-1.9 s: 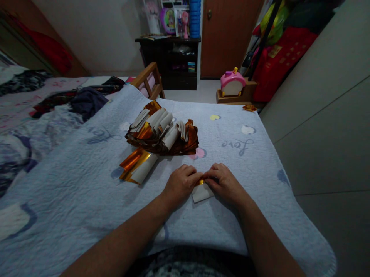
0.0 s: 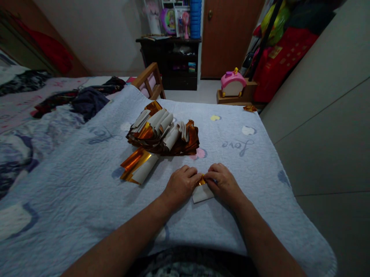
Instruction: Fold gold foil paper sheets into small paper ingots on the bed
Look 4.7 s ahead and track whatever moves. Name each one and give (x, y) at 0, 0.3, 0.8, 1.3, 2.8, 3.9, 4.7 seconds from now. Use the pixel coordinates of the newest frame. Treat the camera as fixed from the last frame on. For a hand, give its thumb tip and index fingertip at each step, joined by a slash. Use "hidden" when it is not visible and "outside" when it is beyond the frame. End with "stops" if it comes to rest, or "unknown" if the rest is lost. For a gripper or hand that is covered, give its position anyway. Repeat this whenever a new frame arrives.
left hand: (201, 182)/(201, 179) (202, 181)/(200, 180) (201, 182)/(203, 178) (201, 182)/(202, 177) (202, 187)/(203, 185) (203, 188)/(206, 183) (203, 187)/(207, 184)
right hand: (206, 177)/(204, 182) (205, 178)/(204, 183) (209, 181)/(201, 183) (208, 181)/(201, 183) (215, 184)/(201, 180) (219, 186)/(203, 180) (225, 186)/(216, 187)

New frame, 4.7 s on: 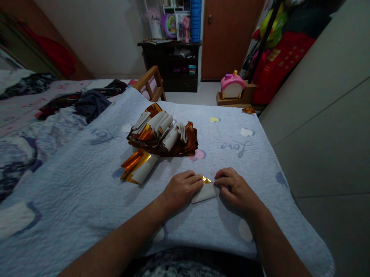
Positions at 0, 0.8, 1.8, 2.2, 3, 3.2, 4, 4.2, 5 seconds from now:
small folded gold foil paper: (205, 189) (197, 191) (204, 191) (204, 191) (203, 189) (202, 189) (206, 186) (206, 186) (202, 177)
left hand: (201, 188)/(205, 184) (200, 185)/(205, 187) (201, 187)/(205, 181) (201, 187)/(203, 182) (200, 184)/(202, 178) (199, 182)/(203, 176) (199, 184)/(205, 175) (201, 184)/(206, 177) (197, 182)/(202, 172)
right hand: (222, 186)/(214, 188) (204, 195)/(201, 195) (215, 184)/(206, 183) (214, 186)/(205, 183) (209, 198)/(206, 190) (211, 197)/(203, 193) (221, 190)/(212, 179) (218, 188)/(209, 179) (203, 184)/(203, 186)

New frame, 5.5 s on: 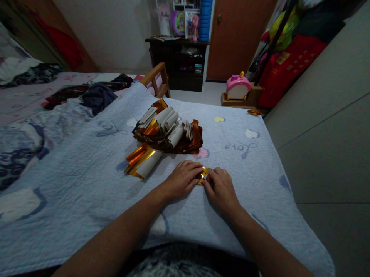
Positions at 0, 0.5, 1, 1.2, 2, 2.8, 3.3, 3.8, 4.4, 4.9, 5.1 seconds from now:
small folded gold foil paper: (203, 175) (203, 176) (202, 176) (203, 176) (203, 175) (204, 175) (204, 175) (206, 177) (207, 178) (209, 183) (207, 183)
left hand: (199, 180)/(205, 171) (201, 183)/(206, 171) (199, 181)/(197, 180) (199, 179)/(201, 180) (201, 183)/(200, 180) (202, 183)/(199, 181) (201, 182)/(199, 180) (199, 182)/(200, 180) stops
right hand: (206, 180)/(206, 183) (207, 180)/(206, 182) (207, 180)/(206, 182) (206, 180)/(206, 182) (207, 179)/(207, 182) (207, 179)/(206, 181) (204, 181)/(206, 181) (214, 183)/(215, 180) (216, 177)/(218, 178) (219, 181)/(213, 176) (217, 181)/(209, 179)

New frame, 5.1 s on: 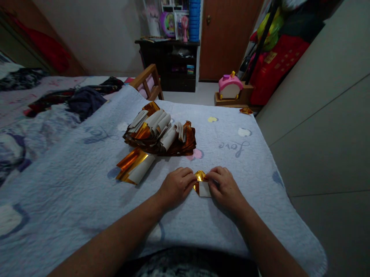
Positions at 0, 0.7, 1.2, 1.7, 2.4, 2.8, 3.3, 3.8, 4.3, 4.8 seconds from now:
small folded gold foil paper: (202, 184) (199, 187) (198, 190) (198, 191) (204, 182) (204, 182) stops
left hand: (196, 182)/(198, 181) (194, 180)/(196, 180) (194, 180)/(197, 183) (195, 179)/(198, 181) (198, 195)/(202, 190) (196, 192)/(201, 192) (201, 188)/(202, 189) (200, 185)/(201, 185) stops
right hand: (212, 182)/(204, 180) (211, 191)/(198, 186) (206, 179)/(198, 176) (206, 178)/(201, 181) (210, 181)/(201, 179) (211, 183)/(208, 184) (211, 188)/(207, 188) (205, 191)/(206, 193) (207, 187)/(206, 185) (217, 185)/(213, 183)

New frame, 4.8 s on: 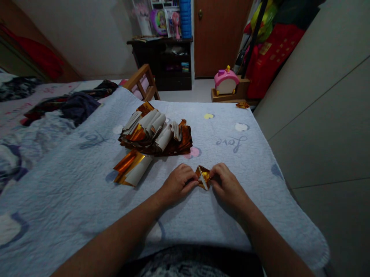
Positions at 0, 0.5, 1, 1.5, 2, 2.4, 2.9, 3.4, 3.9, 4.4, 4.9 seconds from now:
left hand: (200, 182)/(198, 184) (200, 183)/(197, 184) (201, 182)/(195, 183) (199, 180)/(195, 182) (199, 179)/(196, 181) (199, 179)/(196, 182) (200, 179)/(196, 181) (200, 178)/(197, 181) (200, 179)/(197, 181) (200, 179)/(196, 180) (200, 180)/(195, 173)
right hand: (215, 182)/(211, 180) (210, 183)/(206, 188) (205, 185)/(206, 189) (210, 184)/(209, 184) (209, 181)/(208, 184) (207, 182)/(208, 183) (207, 182)/(206, 184) (210, 177)/(208, 183) (205, 181)/(205, 182) stops

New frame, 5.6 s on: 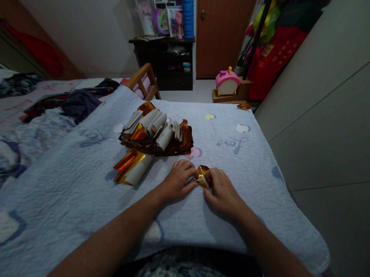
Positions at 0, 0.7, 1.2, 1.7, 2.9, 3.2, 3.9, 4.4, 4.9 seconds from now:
right hand: (209, 187)/(206, 184) (210, 183)/(207, 183) (208, 181)/(206, 182) (205, 182)/(201, 181) (205, 181)/(201, 182) (203, 182)/(198, 180) (203, 182)/(199, 181) (205, 181)/(200, 181) (208, 178)/(205, 180)

